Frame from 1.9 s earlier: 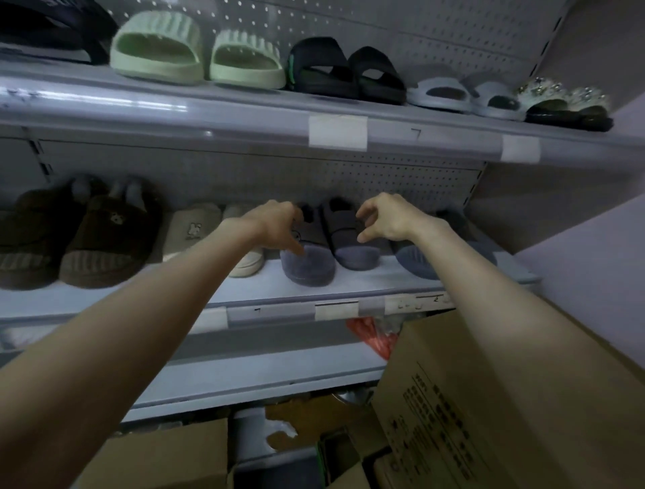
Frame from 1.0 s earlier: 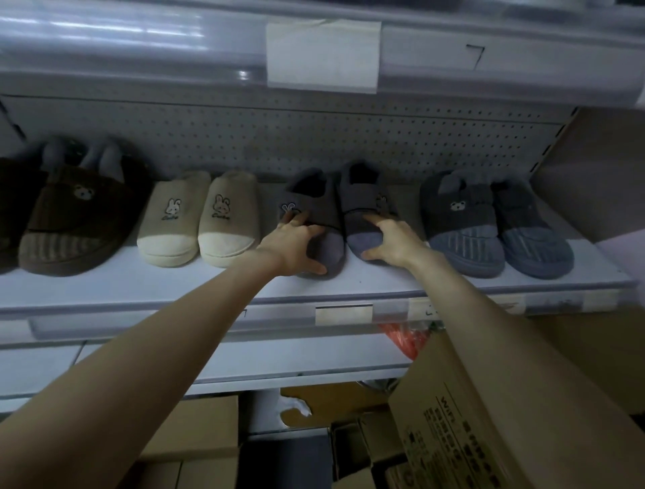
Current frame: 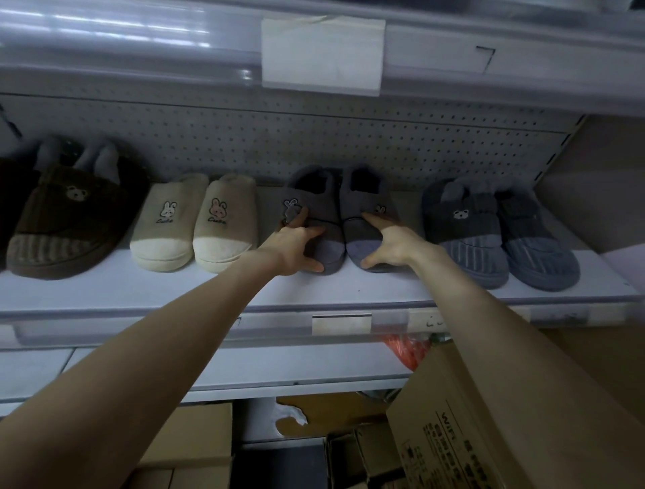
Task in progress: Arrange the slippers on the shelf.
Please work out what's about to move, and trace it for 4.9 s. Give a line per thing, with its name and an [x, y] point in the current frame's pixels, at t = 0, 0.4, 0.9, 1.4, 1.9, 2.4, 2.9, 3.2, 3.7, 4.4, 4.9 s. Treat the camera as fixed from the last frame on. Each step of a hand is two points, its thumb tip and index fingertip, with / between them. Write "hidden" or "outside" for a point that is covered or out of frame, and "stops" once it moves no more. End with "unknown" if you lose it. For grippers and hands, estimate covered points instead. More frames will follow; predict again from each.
gray ribbed bear slipper: [467, 232] [467, 232] [467, 232] [467, 232] [467, 232] [467, 232] [478, 230] [473, 229] [470, 227] [466, 218] [466, 218]
gray ribbed bear slipper: [535, 239] [535, 239] [535, 239] [535, 239] [535, 239] [535, 239] [540, 236] [533, 234] [524, 227] [516, 217] [516, 218]
left hand: [323, 264]/[326, 220] [319, 264]/[325, 222] [319, 264]/[325, 221] [316, 263]/[323, 221] [361, 244]/[341, 225] [453, 236]/[436, 203] [499, 270]/[488, 233] [496, 285]/[503, 229] [497, 279]/[505, 227] [491, 266]/[498, 217] [485, 262]/[498, 221]
right hand: [361, 264]/[363, 208] [363, 266]/[364, 216] [363, 262]/[365, 215] [360, 260]/[360, 215] [406, 241]/[410, 205] [512, 234]/[517, 201] [549, 270]/[554, 242] [543, 278]/[548, 239] [528, 270]/[540, 231] [520, 259]/[529, 225] [522, 261]/[528, 224]

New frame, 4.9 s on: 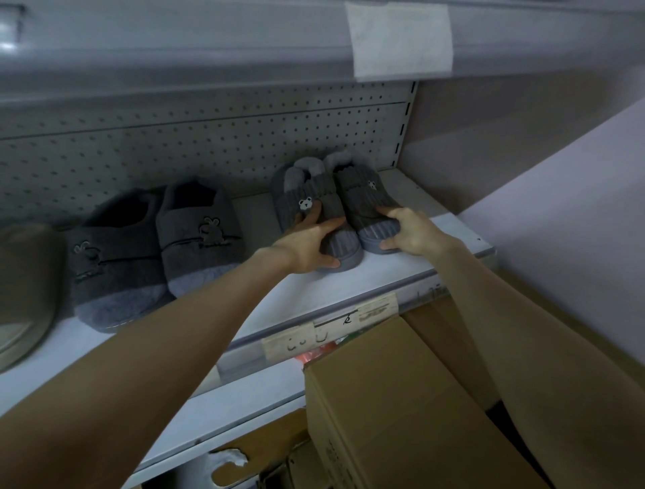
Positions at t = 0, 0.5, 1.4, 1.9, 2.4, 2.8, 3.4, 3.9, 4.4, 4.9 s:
gray ribbed bear slipper: [365, 202] [364, 201] [377, 211] stops
left hand: [339, 260]/[344, 210] [339, 258]/[344, 209] [325, 251]/[296, 217] unknown
right hand: [379, 246]/[379, 205] [379, 243]/[379, 204] [392, 239]/[394, 192] [428, 160]/[444, 59] outside outside outside outside outside outside

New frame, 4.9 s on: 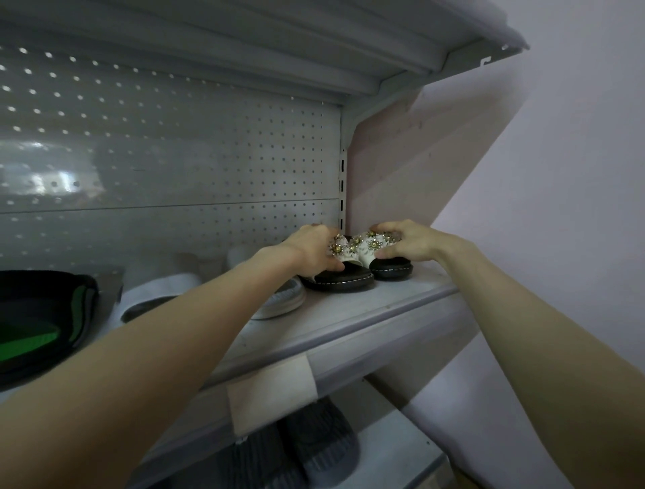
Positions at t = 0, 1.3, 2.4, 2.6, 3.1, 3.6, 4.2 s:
white beaded sandal with black sole: [341, 263] [306, 279] stops
small light gray slide: [158, 287] [158, 287] [172, 302] [174, 301] [174, 302] [173, 301] [167, 303]
small light gray slide: [278, 296] [278, 296] [254, 281] stops
left hand: [345, 263]/[336, 228] [206, 277]/[199, 236] [200, 296]/[192, 252] [193, 293]/[197, 253] [195, 288]/[195, 256] [187, 295]/[187, 253] [185, 295]/[186, 258]
right hand: [373, 256]/[370, 228] [271, 261]/[275, 232] [246, 283]/[236, 253] [249, 284]/[235, 251] [254, 280]/[237, 253] [253, 288]/[225, 234] [251, 288]/[221, 241]

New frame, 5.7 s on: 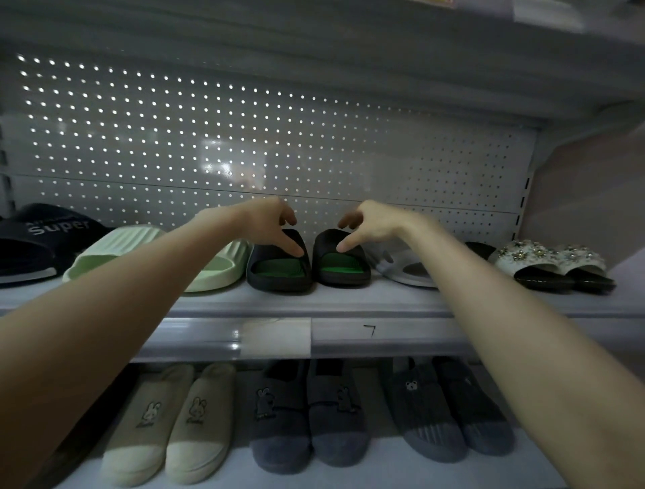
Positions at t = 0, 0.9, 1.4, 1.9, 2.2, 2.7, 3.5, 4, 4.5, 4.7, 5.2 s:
black slide with green insole: [279, 262] [285, 261] [288, 260] [288, 260] [284, 249] stops
mint green ribbed slide: [111, 252] [111, 252] [111, 252] [111, 252] [111, 252] [111, 252] [119, 261] [138, 257] [150, 255] [155, 254] [158, 254]
mint green ribbed slide: [222, 268] [222, 268] [222, 268] [222, 268] [222, 268] [222, 268] [202, 259] [202, 258] [203, 256] [203, 255] [198, 254]
left hand: [303, 252]/[296, 220] [303, 258]/[301, 226] [306, 253]/[307, 235] [306, 253]/[307, 235] [297, 242]/[293, 218] [185, 216]/[184, 187] [102, 291]/[114, 232] [123, 286]/[133, 240] [133, 281]/[142, 239] stops
right hand: [336, 245]/[337, 224] [333, 256]/[326, 223] [333, 254]/[326, 223] [332, 254]/[325, 223] [323, 237]/[317, 212] [232, 215]/[233, 192] [144, 279]/[178, 227] [152, 282]/[186, 237] [165, 279]/[191, 237] stops

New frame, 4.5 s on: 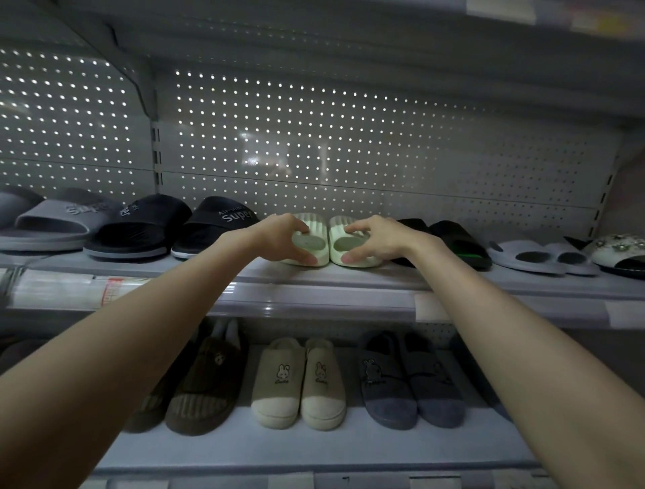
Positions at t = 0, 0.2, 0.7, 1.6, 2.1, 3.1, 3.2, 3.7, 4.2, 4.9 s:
mint green ribbed slide: [306, 240] [307, 239] [307, 239] [276, 241] stops
black Super slide with white trim: [138, 228] [138, 228] [138, 228] [138, 228] [134, 227] [165, 227] [166, 226] [168, 225] [164, 225] [156, 220]
black Super slide with white trim: [214, 226] [214, 226] [214, 226] [214, 226] [221, 229] [232, 229] [232, 228] [230, 227] [226, 226] [217, 224]
left hand: [318, 259]/[307, 226] [318, 259]/[307, 227] [317, 258]/[308, 226] [139, 215]/[148, 181] [89, 242]/[107, 205] [141, 248]/[155, 216] [144, 248]/[157, 218] [148, 246]/[162, 218] [145, 246]/[160, 221] [131, 224]/[139, 202]
right hand: [341, 258]/[344, 226] [341, 256]/[343, 225] [340, 257]/[343, 225] [195, 217]/[213, 195] [150, 239]/[185, 215] [193, 253]/[214, 208] [195, 252]/[216, 207] [197, 250]/[216, 213] [195, 248]/[216, 211] [176, 227]/[200, 195]

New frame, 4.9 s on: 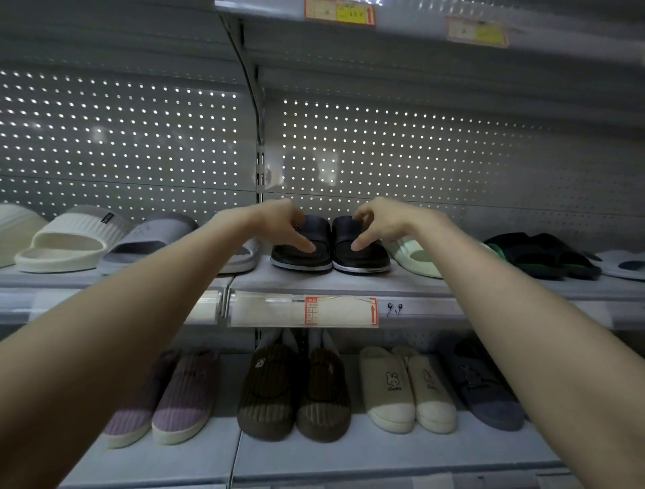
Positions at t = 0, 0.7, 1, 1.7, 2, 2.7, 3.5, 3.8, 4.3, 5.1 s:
gray Super slide: [146, 240] [146, 240] [146, 240] [149, 247] [158, 244] [171, 239] stops
gray Super slide: [240, 256] [240, 256] [240, 256] [217, 248] [221, 244] stops
left hand: [314, 247]/[302, 225] [184, 217]/[184, 182] [122, 245]/[134, 210] [145, 263]/[154, 226] [155, 261]/[163, 231] [170, 256]/[173, 230] [147, 237]/[152, 209] [81, 222]/[97, 185] outside outside
right hand: [350, 248]/[352, 217] [239, 213]/[244, 192] [179, 238]/[198, 214] [177, 258]/[209, 219] [184, 258]/[215, 225] [196, 251]/[222, 227] [183, 233]/[204, 208] [137, 216]/[156, 191] outside/[18, 193] outside/[32, 207]

